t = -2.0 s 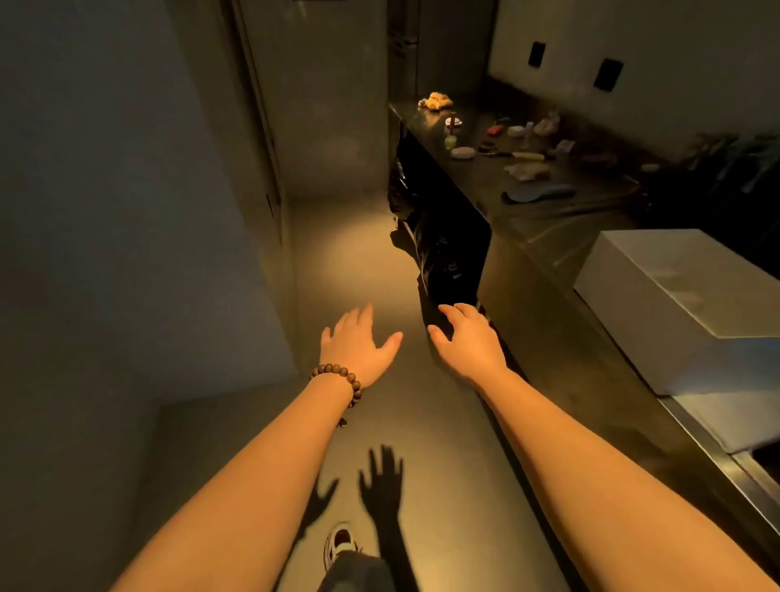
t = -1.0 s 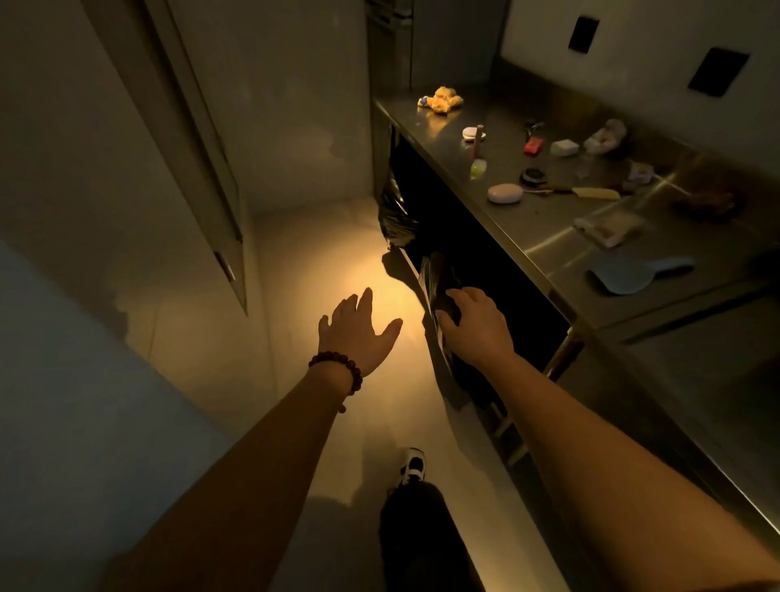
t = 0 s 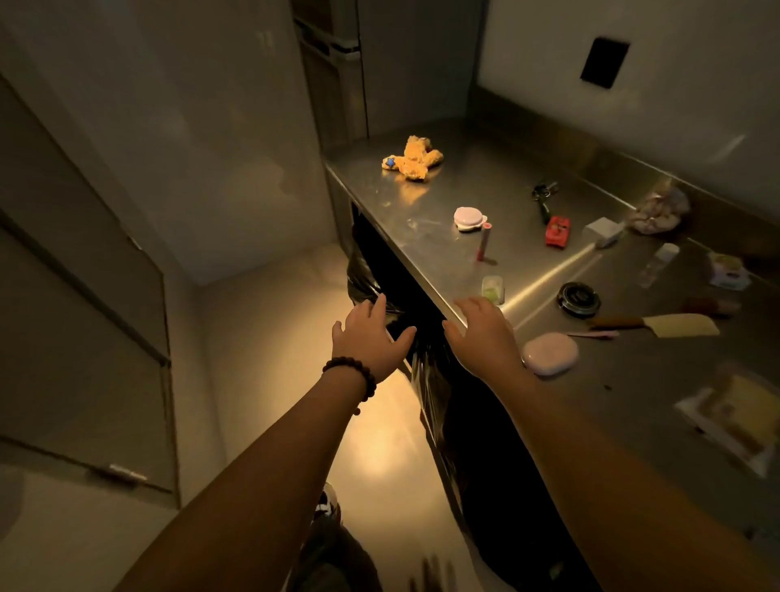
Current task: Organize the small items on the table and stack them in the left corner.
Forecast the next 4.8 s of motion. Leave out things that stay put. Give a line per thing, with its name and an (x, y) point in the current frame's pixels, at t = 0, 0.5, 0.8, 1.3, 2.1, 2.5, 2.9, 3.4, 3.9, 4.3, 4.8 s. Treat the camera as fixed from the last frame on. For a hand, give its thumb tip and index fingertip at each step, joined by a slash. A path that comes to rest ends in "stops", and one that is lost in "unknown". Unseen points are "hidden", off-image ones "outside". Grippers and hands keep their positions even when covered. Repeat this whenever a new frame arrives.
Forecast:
round pale pink compact: (469, 219) (469, 219) (469, 219) (469, 219) (471, 219) (473, 219) (480, 216) (468, 163) (484, 140) (485, 148) (479, 137)
slim pink lip balm tube: (484, 242) (484, 242) (484, 242) (484, 242) (484, 242) (486, 245) (497, 228) (499, 170) (505, 131) (504, 138) (503, 139)
left hand: (411, 324)/(381, 293) (433, 257)/(427, 229) (458, 248)/(466, 223) (507, 232)/(519, 204) (493, 209)/(498, 188) (472, 235)/(481, 210) (481, 225)/(485, 204) (471, 169)/(475, 151) (481, 149)/(491, 132) (480, 156)/(492, 139) (437, 131)/(455, 121)
right hand: (447, 321)/(455, 305) (465, 272)/(484, 264) (492, 274)/(519, 270) (535, 261)/(564, 259) (483, 216)/(522, 205) (476, 251)/(493, 238) (486, 233)/(495, 226) (487, 173)/(500, 168) (498, 133)/(503, 132) (503, 135)/(503, 142) (429, 137)/(456, 129)

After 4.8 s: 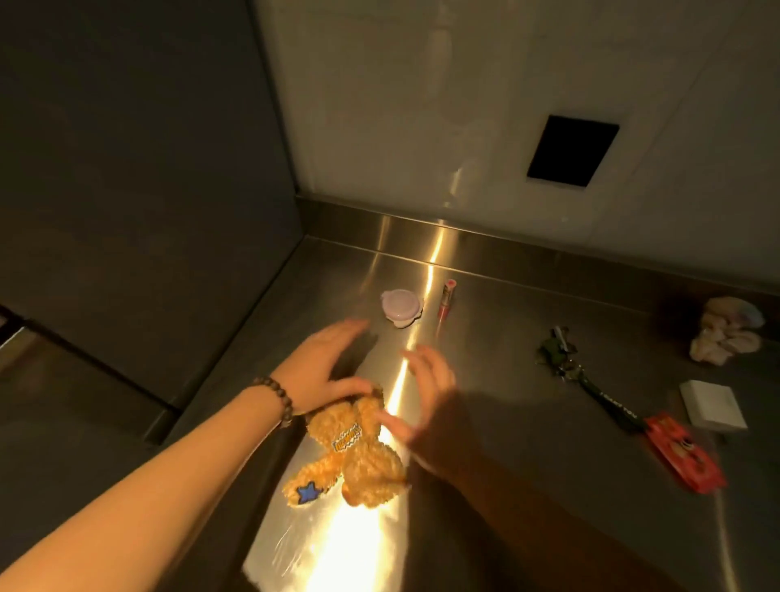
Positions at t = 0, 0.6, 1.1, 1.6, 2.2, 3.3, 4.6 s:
tan teddy bear: (350, 449) (380, 345) (424, 247) (430, 258) stops
keychain with dark green strap: (583, 377) (583, 377) (583, 377) (583, 377) (583, 377) (482, 272) (496, 305)
red packet: (684, 452) (684, 452) hidden hidden hidden hidden (709, 513)
left hand: (375, 384)/(367, 318) (358, 359)/(351, 318) (404, 250)/(398, 231) (431, 260)/(414, 226) (563, 385)/(547, 314) (527, 319)/(507, 281) (717, 523)/(723, 495)
right hand: (372, 409)/(400, 351) (404, 378)/(403, 326) (442, 260)/(447, 235) (479, 241)/(476, 234) (581, 383)/(599, 344) (519, 316)/(509, 287) outside

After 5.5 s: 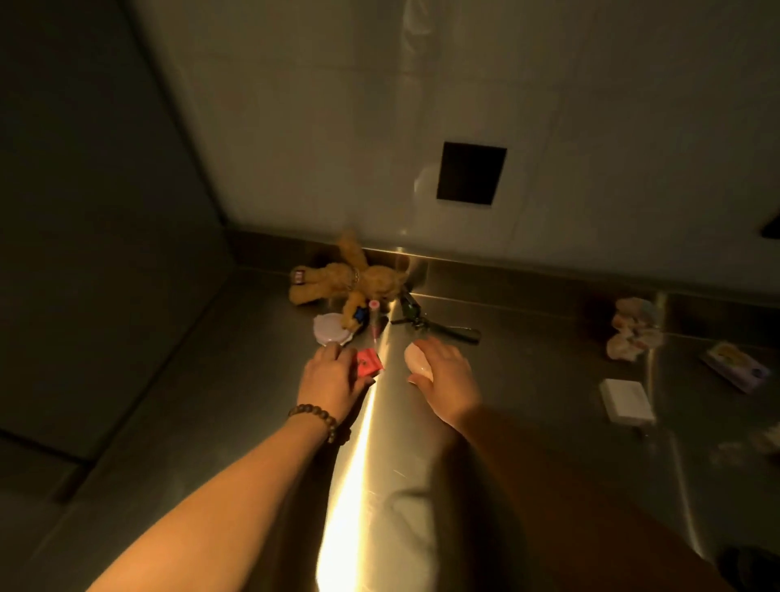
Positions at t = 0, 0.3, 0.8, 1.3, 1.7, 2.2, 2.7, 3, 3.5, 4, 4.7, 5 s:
red packet: (364, 364) (366, 352) (373, 345) (359, 354) stops
pink oval case: (420, 361) (398, 345) (402, 341) stops
small clear box with green contents: hidden hidden hidden hidden outside outside (669, 544) (610, 493) (414, 452) (264, 347) (258, 329) (256, 329)
round black compact: (750, 569) (750, 569) (750, 569) (750, 569) (750, 569) (750, 569) (740, 561) (682, 505) (492, 439) (303, 327) (284, 320) (287, 318)
left hand: (372, 373)/(358, 353) (373, 358)/(358, 340) (385, 364)/(368, 328) (574, 508)/(553, 441) outside outside (688, 558)/(658, 507) (633, 505)/(599, 462) (433, 455)/(398, 426) (275, 351)/(256, 330) (271, 334)/(249, 301) (276, 344)/(245, 310)
right hand: (411, 371)/(414, 335) (391, 355)/(391, 322) (411, 359)/(416, 320) (601, 508)/(619, 460) outside outside (733, 587)/(738, 522) (676, 530)/(677, 471) (488, 466)/(480, 407) (284, 346)/(291, 300) (260, 339)/(278, 295) (273, 344)/(284, 306)

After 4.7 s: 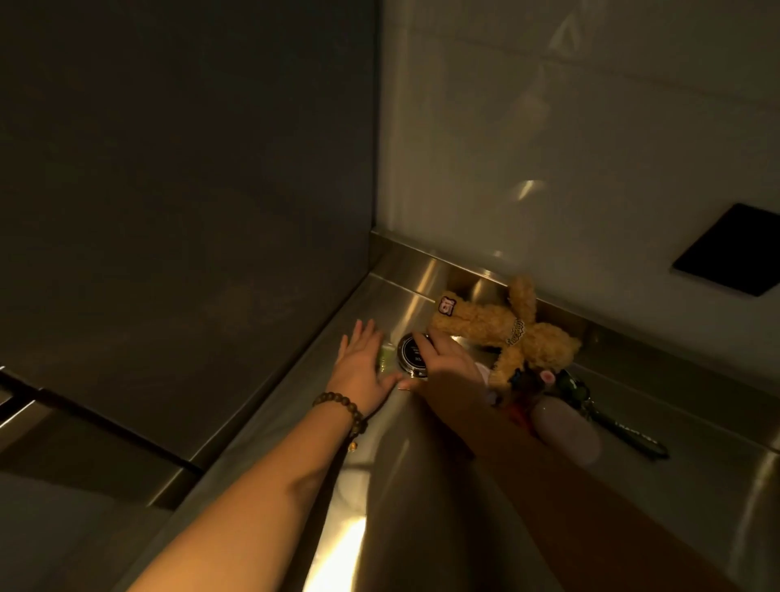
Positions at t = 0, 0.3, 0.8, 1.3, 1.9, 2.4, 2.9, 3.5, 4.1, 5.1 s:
white charger block: outside outside outside outside outside outside outside (487, 515) (374, 388) (375, 383)
small clear bottle with white cap: outside outside outside outside outside outside outside (648, 542) (421, 382) (445, 369)
brownish lip gloss tube: outside outside outside hidden hidden outside outside (660, 581) (407, 383) (453, 461)
left hand: (400, 368)/(383, 322) (417, 394)/(386, 340) outside/(676, 538) outside outside outside outside (531, 566)/(472, 467) (397, 422)/(373, 360) (413, 428)/(365, 352)
right hand: (394, 377)/(417, 326) (418, 397)/(434, 348) outside/(710, 564) outside outside outside outside (611, 541)/(612, 483) (399, 378)/(398, 356) (432, 364)/(433, 346)

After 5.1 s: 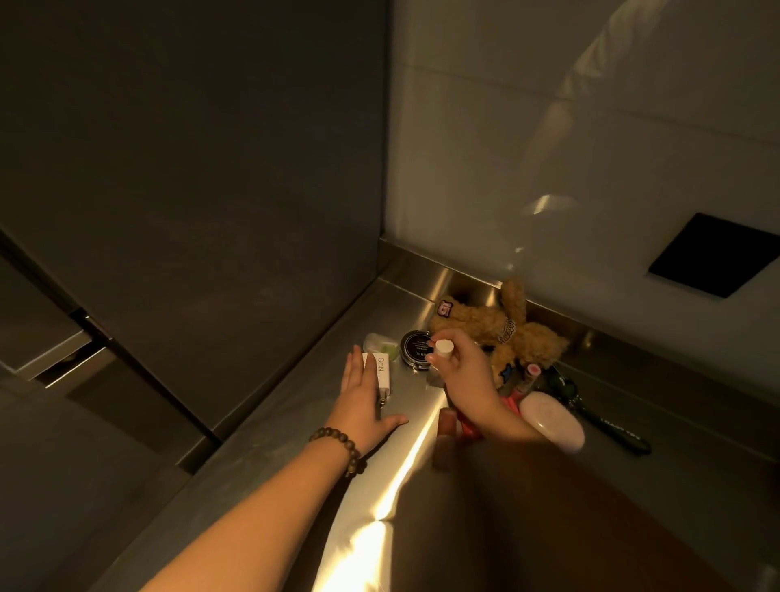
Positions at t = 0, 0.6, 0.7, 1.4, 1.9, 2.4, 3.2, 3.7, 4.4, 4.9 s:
white charger block: (377, 371) (395, 370) stops
brownish lip gloss tube: (446, 435) (446, 435) (446, 435) (426, 387) (424, 381) stops
yellow comb with brown handle: outside outside outside outside outside outside outside outside outside (409, 476)
yellow cake in clear wrapper: outside outside outside outside outside outside outside outside outside (549, 407)
left hand: (410, 414)/(369, 344) (427, 414)/(395, 348) (427, 422)/(396, 353) (419, 449)/(396, 357) (421, 449)/(390, 356) outside/(575, 454) outside outside outside (396, 511)/(389, 514)
right hand: (429, 354)/(429, 338) (467, 378)/(467, 347) (462, 413)/(443, 389) (419, 401)/(427, 387) (422, 408)/(440, 378) (603, 527)/(644, 471) outside outside outside (523, 428)/(549, 378)

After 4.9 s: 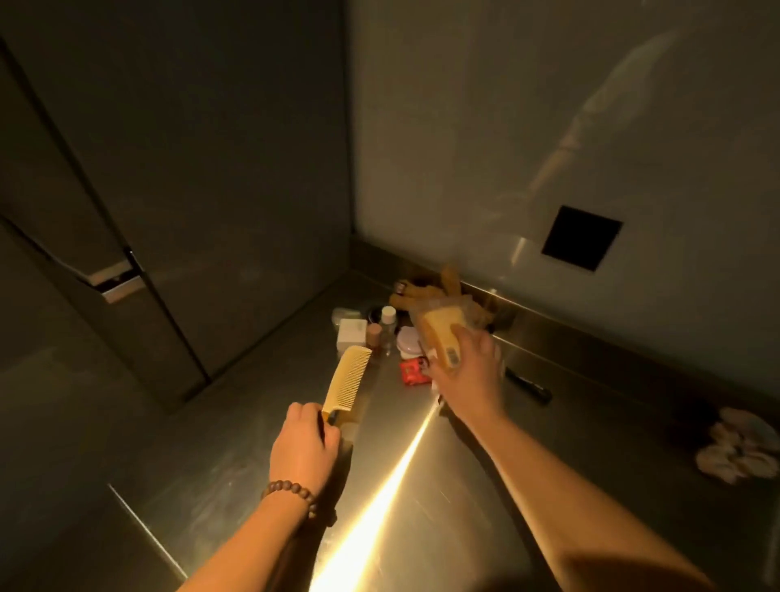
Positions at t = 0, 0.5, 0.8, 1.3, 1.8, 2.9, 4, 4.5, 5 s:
yellow comb with brown handle: (345, 387) (329, 320) (361, 297) (370, 297) (363, 311) stops
yellow cake in clear wrapper: (445, 336) (405, 295) (405, 296) (407, 297) (414, 298) stops
thin pink stick tool: hidden hidden hidden hidden hidden outside outside (350, 431) (305, 389)
light blue hairbrush: hidden hidden hidden hidden hidden outside outside (470, 429) (386, 378)
left hand: (334, 413)/(330, 415) (318, 343)/(313, 340) (352, 314)/(353, 307) (359, 309)/(355, 296) (476, 359)/(461, 316) outside outside (341, 445)/(332, 452) (296, 398)/(292, 402)
right hand: (431, 356)/(454, 323) (402, 309)/(407, 284) (414, 303)/(415, 284) (410, 314)/(411, 286) (521, 379)/(534, 340) outside outside (433, 421)/(422, 385) (360, 374)/(356, 350)

